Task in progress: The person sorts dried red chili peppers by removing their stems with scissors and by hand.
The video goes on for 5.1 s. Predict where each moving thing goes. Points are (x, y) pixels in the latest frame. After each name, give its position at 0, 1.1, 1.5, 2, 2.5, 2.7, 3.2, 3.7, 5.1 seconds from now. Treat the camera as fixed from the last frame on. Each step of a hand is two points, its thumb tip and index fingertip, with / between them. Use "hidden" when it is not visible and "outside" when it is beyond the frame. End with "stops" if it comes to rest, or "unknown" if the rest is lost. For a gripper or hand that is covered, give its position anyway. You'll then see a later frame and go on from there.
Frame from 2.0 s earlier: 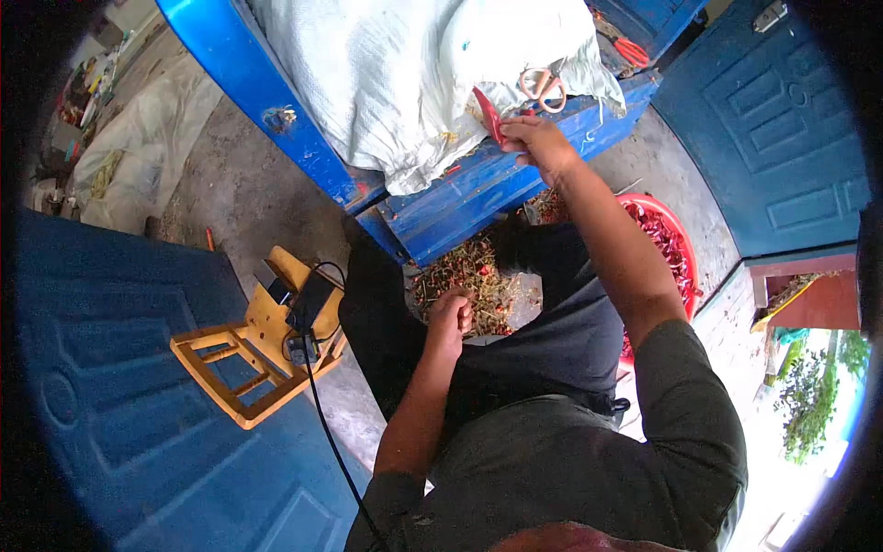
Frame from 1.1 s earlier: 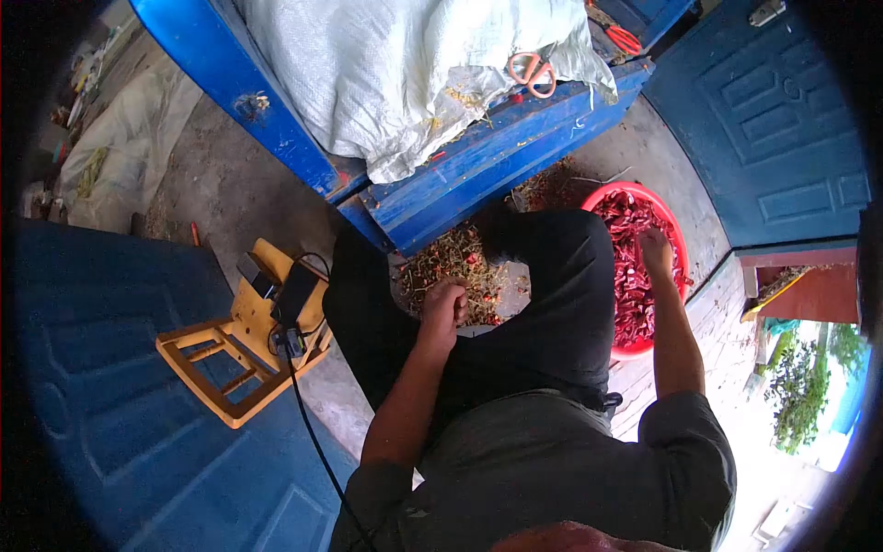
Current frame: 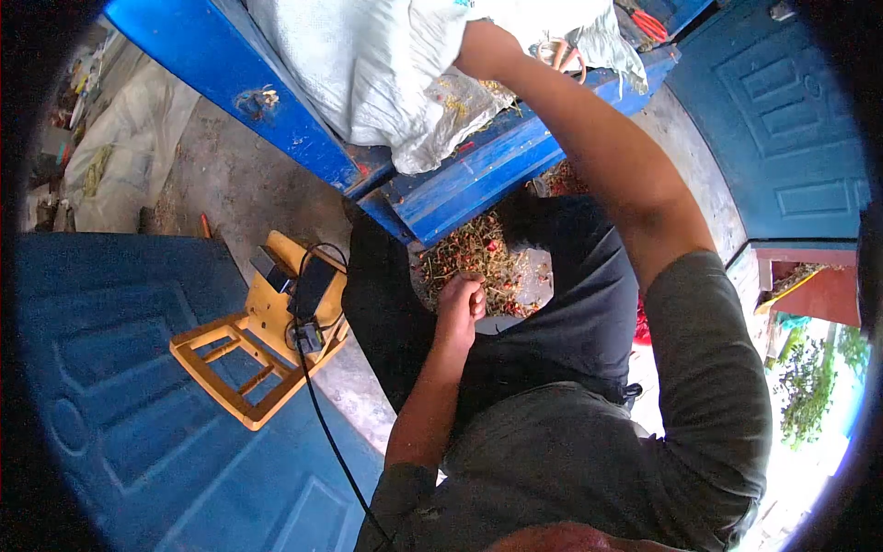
white woven sack: (407, 62) (427, 134) stops
dark red dried chili: hidden hidden hidden hidden hidden hidden (489, 295) (494, 284) (510, 262)
left hand: (475, 284)/(480, 279) (488, 287)/(495, 286) (480, 283)/(486, 280) (485, 294)/(488, 284) (482, 288)/(487, 283) (484, 288)/(491, 287) (488, 288)/(492, 287) (489, 283)/(494, 280) (505, 270)/(504, 271)
right hand: (448, 57)/(459, 48) (509, 329)/(500, 311) (497, 314)/(492, 298) (491, 302)/(492, 293) (496, 289)/(494, 279) (497, 285)/(495, 278) (495, 285)/(496, 282) (500, 265)/(501, 272) (520, 239)/(526, 243)

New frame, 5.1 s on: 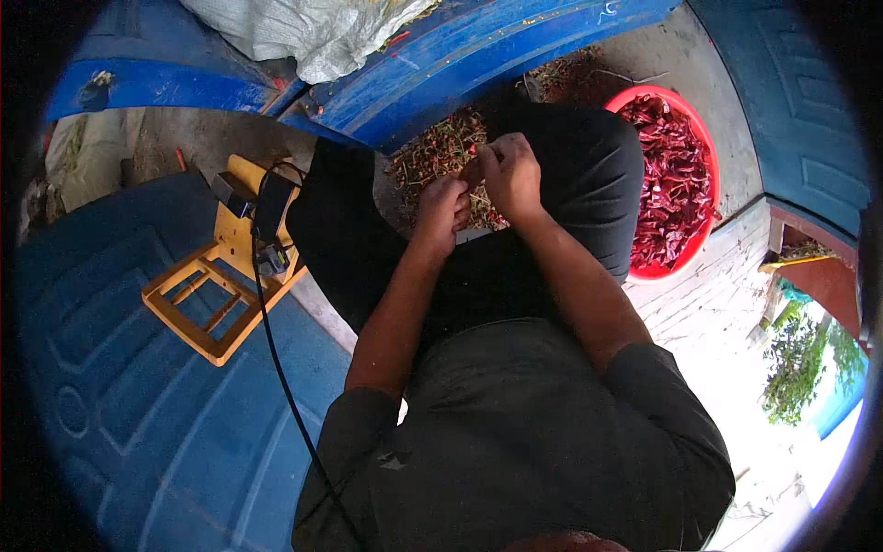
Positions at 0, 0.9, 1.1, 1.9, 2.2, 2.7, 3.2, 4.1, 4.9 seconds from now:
dark red dried chili: (470, 172) (445, 174) (443, 172) (460, 183) (453, 186) (456, 192) (460, 179) (457, 181) (457, 186)
left hand: (462, 183)/(463, 183) (443, 186)/(445, 187) (438, 185)/(441, 184) (448, 196)/(460, 191) (446, 194)/(454, 189) (446, 195)/(450, 189) (451, 187)/(456, 180) stops
right hand: (484, 146)/(493, 151) (498, 137)/(509, 139) (483, 165)/(486, 152) (466, 196)/(465, 176) (463, 191)/(462, 176) (468, 194)/(476, 190) (482, 171)/(487, 163) (479, 178)/(481, 165) (474, 184)/(474, 175)

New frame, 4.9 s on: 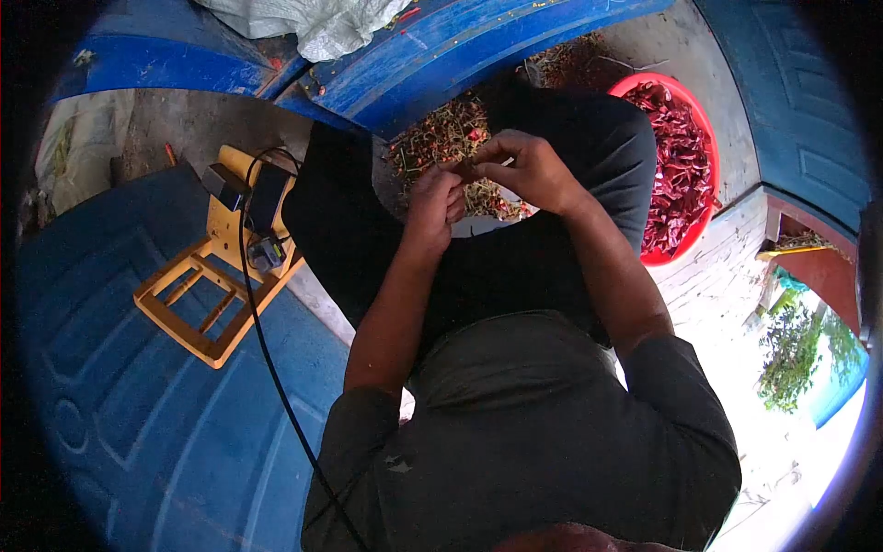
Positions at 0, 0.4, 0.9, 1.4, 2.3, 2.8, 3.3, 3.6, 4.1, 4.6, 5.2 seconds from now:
white woven sack: (310, 19) (310, 19) (310, 19) (310, 19) (310, 19) outside outside outside outside outside outside
left hand: (456, 177)/(461, 167) (456, 177)/(458, 172) (456, 174)/(467, 166) (457, 173)/(462, 167) (458, 184)/(463, 180) (429, 181)/(433, 175) (439, 178)/(444, 173) (430, 181)/(433, 175) (421, 180)/(425, 175) (422, 181)/(426, 178) (437, 186)/(439, 182)
right hand: (485, 169)/(484, 160) (486, 166)/(488, 157) (496, 140)/(493, 141) (495, 155)/(492, 137) (626, 52)/(628, 37) outside outside outside unknown

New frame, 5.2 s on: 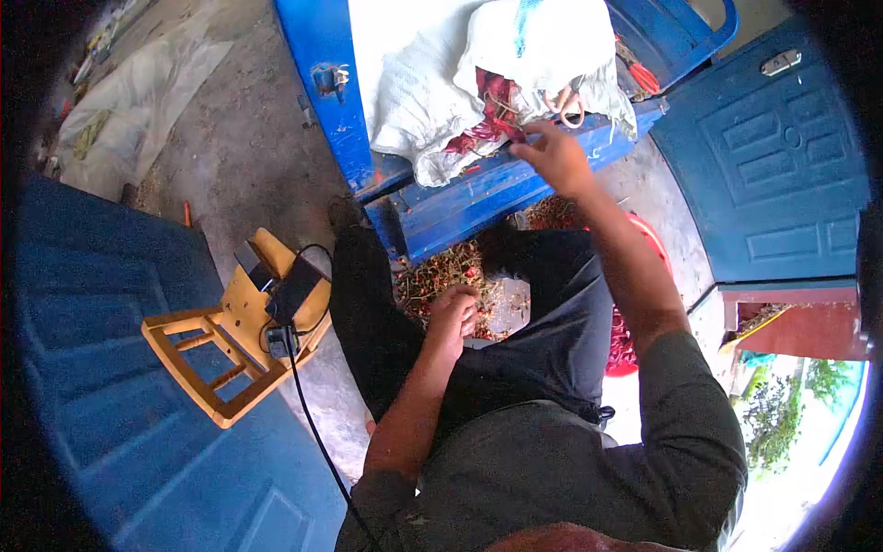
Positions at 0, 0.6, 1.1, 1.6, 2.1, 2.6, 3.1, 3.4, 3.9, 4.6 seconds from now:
small thin dried red chili: (508, 131) (564, 171) (588, 210) hidden hidden hidden hidden hidden hidden hidden
broad dried red chili: hidden hidden hidden hidden (495, 126) (519, 178) (485, 313) (470, 331) (471, 320) (470, 304)
right hand: (518, 147)/(527, 132) (572, 189)/(553, 184) (601, 222)/(585, 216) (634, 254)/(633, 249) (490, 140)/(501, 119) (531, 171)/(530, 167) (504, 319)/(492, 302) (491, 339)/(478, 323) (479, 325)/(478, 309) (477, 292)/(475, 291)

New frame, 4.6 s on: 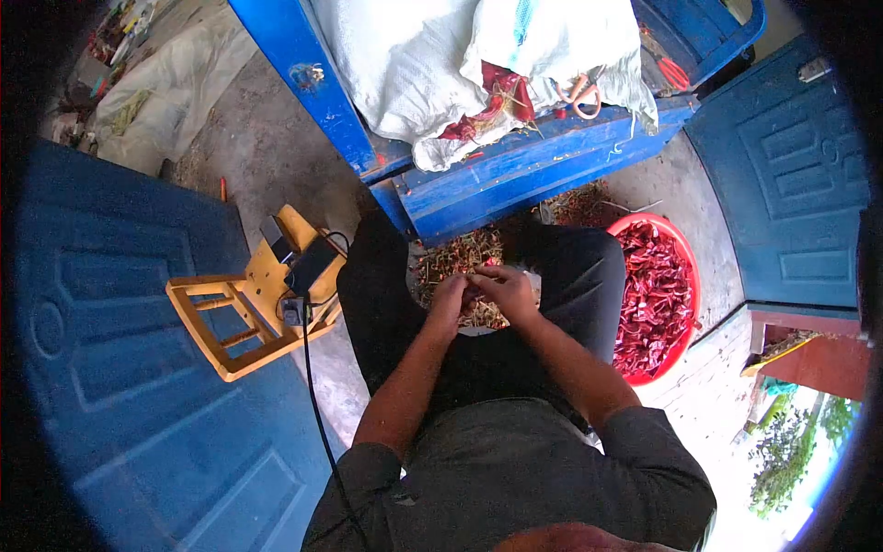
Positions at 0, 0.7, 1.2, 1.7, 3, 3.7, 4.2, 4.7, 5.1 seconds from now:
broad dried red chili: (470, 290) (474, 291) (481, 282) (500, 271) hidden hidden hidden hidden hidden
tapered dried red chili: (523, 101) (523, 101) (523, 101) (523, 101) (523, 101) (534, 105) (512, 317) hidden hidden
left hand: (463, 275)/(472, 283) (468, 284)/(474, 285) (478, 275)/(486, 272) (496, 269)/(502, 263) (487, 286)/(491, 285) (474, 284)/(479, 284) (480, 287)/(486, 288) (468, 285)/(479, 288) (472, 287)/(479, 293)
right hand: (477, 278)/(477, 277) (483, 276)/(482, 282) (494, 259)/(491, 268) (519, 248)/(512, 254) (678, 287)/(689, 277) (542, 122)/(555, 108) (528, 313)/(515, 296) (492, 336)/(483, 322) (484, 318)/(479, 307)

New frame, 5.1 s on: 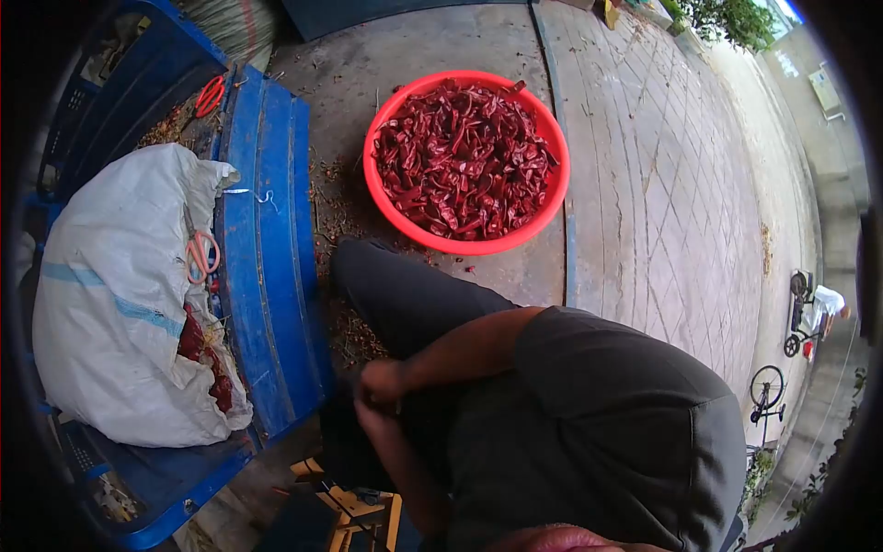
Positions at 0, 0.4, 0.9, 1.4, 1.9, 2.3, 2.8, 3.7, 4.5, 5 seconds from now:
tapered dried red chili: hidden hidden hidden (370, 397) (353, 391) (353, 374) hidden hidden hidden hidden
left hand: (357, 391)/(368, 380) (353, 389)/(363, 378) (360, 398)/(367, 389) (349, 392)/(357, 385) (336, 391)/(343, 388) (340, 391)/(345, 385) (340, 406)/(343, 398) (342, 400)/(350, 402) (338, 418)/(342, 415) (343, 412)/(347, 408)
right hand: (378, 400)/(370, 397) (365, 389)/(357, 379) (358, 393)/(361, 388) (343, 386)/(348, 383) (326, 387)/(328, 380) (330, 368)/(337, 372) (346, 359)/(333, 350) (313, 249)/(303, 232) (206, 352)/(194, 342) (190, 347)/(191, 336)

